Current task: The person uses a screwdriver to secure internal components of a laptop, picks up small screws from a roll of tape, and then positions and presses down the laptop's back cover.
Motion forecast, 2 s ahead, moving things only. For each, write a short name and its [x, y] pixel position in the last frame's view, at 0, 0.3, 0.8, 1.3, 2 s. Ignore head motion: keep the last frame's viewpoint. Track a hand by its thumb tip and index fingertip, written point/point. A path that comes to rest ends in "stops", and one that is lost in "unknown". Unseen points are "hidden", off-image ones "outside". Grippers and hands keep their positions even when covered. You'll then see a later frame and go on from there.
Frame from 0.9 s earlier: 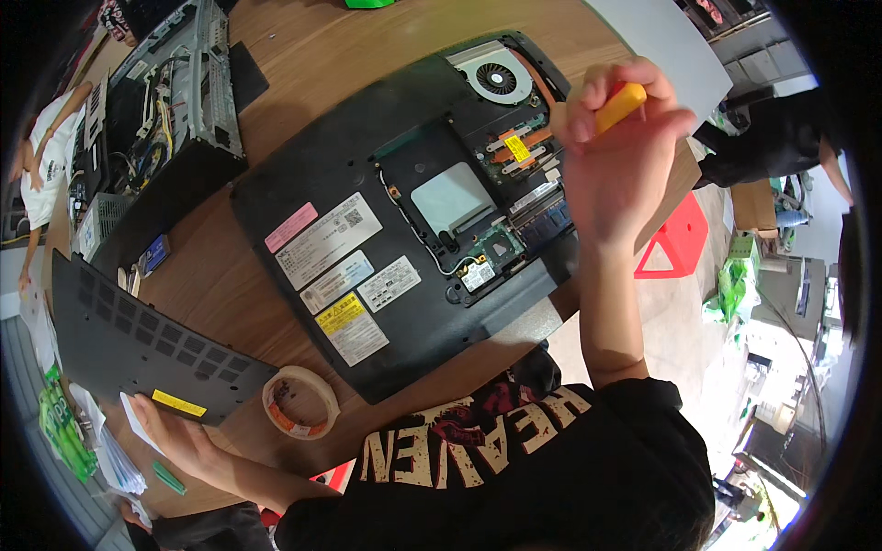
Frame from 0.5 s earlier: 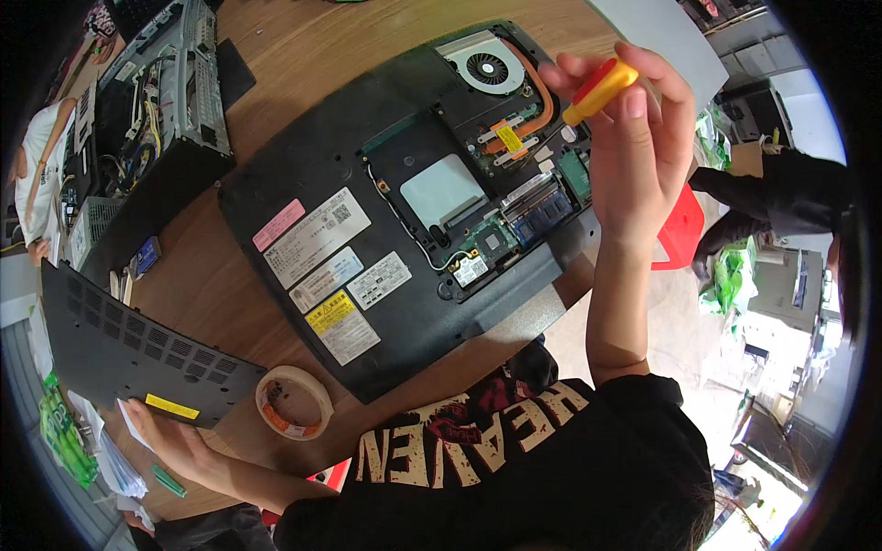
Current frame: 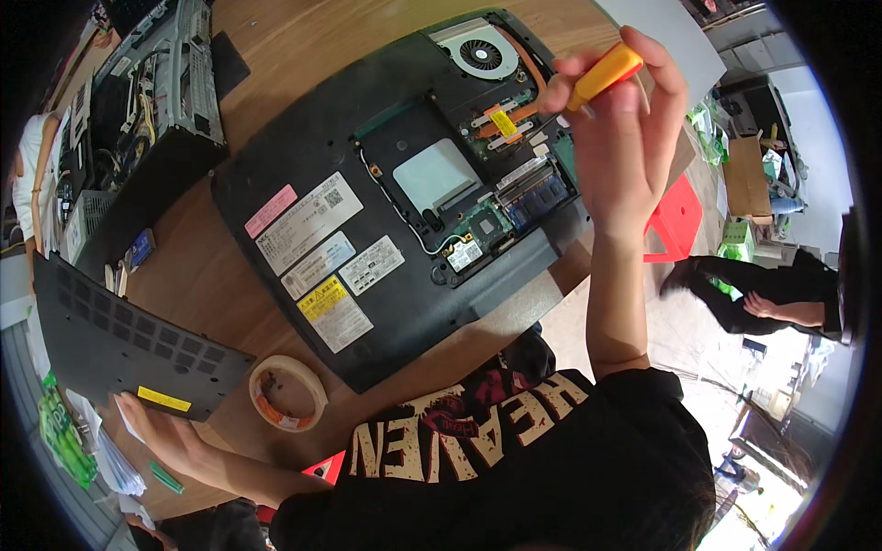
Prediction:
yellow and red screwdriver: [593, 83] [578, 74] [585, 61] [590, 66] [597, 76]
right hand: [630, 97]/[633, 34] [573, 81]/[612, 17] [584, 70]/[625, 12] [595, 71]/[632, 21] [616, 102]/[626, 44]

